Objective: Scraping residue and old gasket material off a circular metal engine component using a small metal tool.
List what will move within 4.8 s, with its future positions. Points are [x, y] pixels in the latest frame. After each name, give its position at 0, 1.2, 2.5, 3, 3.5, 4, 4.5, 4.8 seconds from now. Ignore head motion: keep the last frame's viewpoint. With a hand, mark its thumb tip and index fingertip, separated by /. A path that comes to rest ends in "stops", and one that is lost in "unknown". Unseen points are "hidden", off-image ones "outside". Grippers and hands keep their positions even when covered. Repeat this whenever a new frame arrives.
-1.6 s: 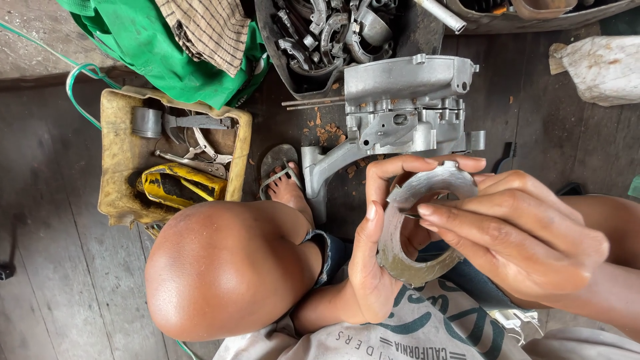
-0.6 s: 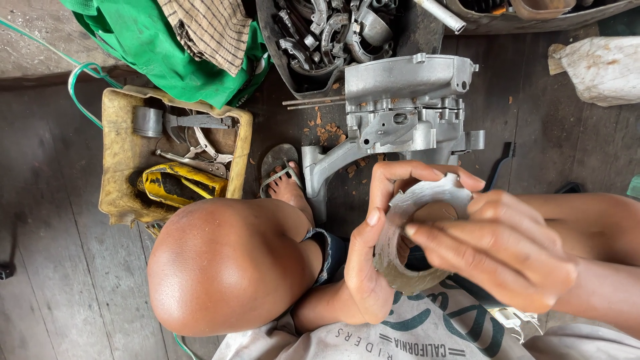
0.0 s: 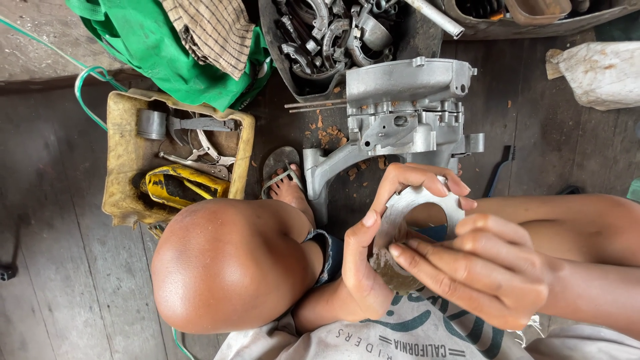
left hand: [372, 220]/[443, 195] [375, 195]/[444, 193] [366, 188]/[440, 199] [364, 189]/[437, 200] [361, 188]/[441, 202] [355, 184]/[438, 198] [353, 186]/[440, 203] [350, 187]/[438, 202]
right hand: [408, 255]/[401, 254] [413, 246]/[407, 239] [411, 247]/[407, 232] [408, 251]/[408, 239] [409, 248]/[409, 236] [404, 265]/[399, 256] [407, 251]/[406, 246] [404, 249]/[403, 241]

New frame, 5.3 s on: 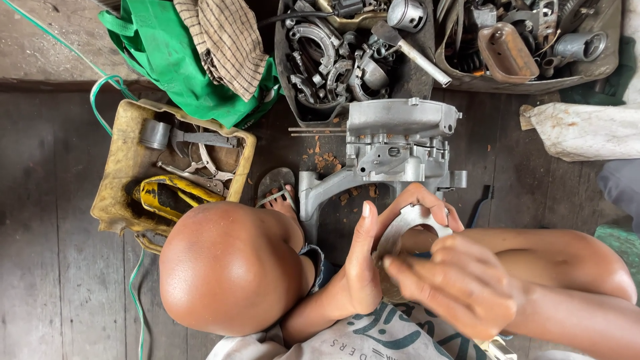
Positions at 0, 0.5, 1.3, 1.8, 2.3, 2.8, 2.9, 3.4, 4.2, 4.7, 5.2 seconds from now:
left hand: [365, 203]/[442, 223] [362, 204]/[441, 223] [356, 204]/[442, 222] [350, 207]/[442, 225] [347, 209]/[443, 227] [342, 210]/[443, 228] stops

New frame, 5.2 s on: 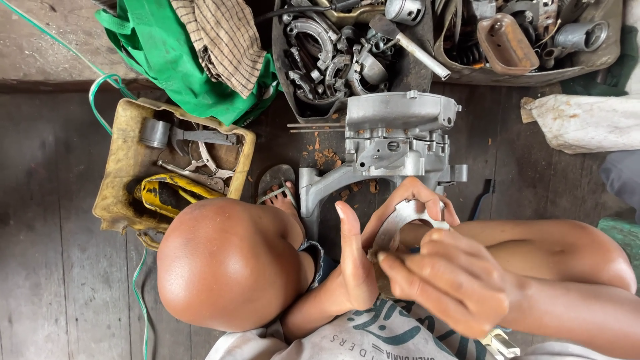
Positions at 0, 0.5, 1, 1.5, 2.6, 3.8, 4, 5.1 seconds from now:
right hand: [393, 261]/[394, 257] [393, 258]/[393, 253] [396, 255]/[395, 245] [397, 256]/[395, 249] [396, 260]/[396, 255] [388, 271]/[399, 270] [391, 264]/[402, 261] [393, 263]/[400, 258]

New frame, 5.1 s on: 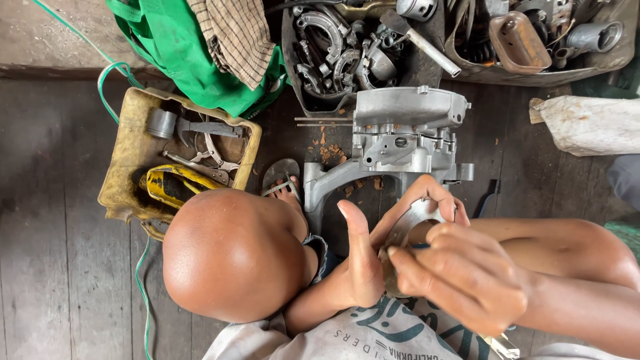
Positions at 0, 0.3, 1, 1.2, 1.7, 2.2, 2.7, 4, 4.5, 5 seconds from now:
flat metal ring plate: [417, 246] [418, 246] [416, 247] [416, 247] [413, 247] [416, 255] [424, 264] [429, 244] [419, 245] [419, 244]
small thin metal scraper blade: hidden hidden hidden hidden hidden [491, 226] [584, 160] [416, 234] [404, 235] [390, 264]
left hand: [334, 208]/[453, 222] [336, 208]/[451, 223] [334, 209]/[449, 224] [334, 208]/[449, 225] [334, 208]/[446, 227] [312, 210]/[450, 222] [307, 222]/[467, 237] [350, 212]/[455, 198] [342, 213]/[451, 204] [341, 224]/[444, 213]
right hand: [400, 261]/[407, 257] [399, 261]/[405, 259] [400, 252]/[405, 248] [397, 264]/[402, 256] [400, 253]/[410, 255] [503, 230]/[497, 222] [615, 139]/[603, 127] [425, 240]/[432, 228] [414, 240]/[421, 232] [404, 275]/[411, 262]

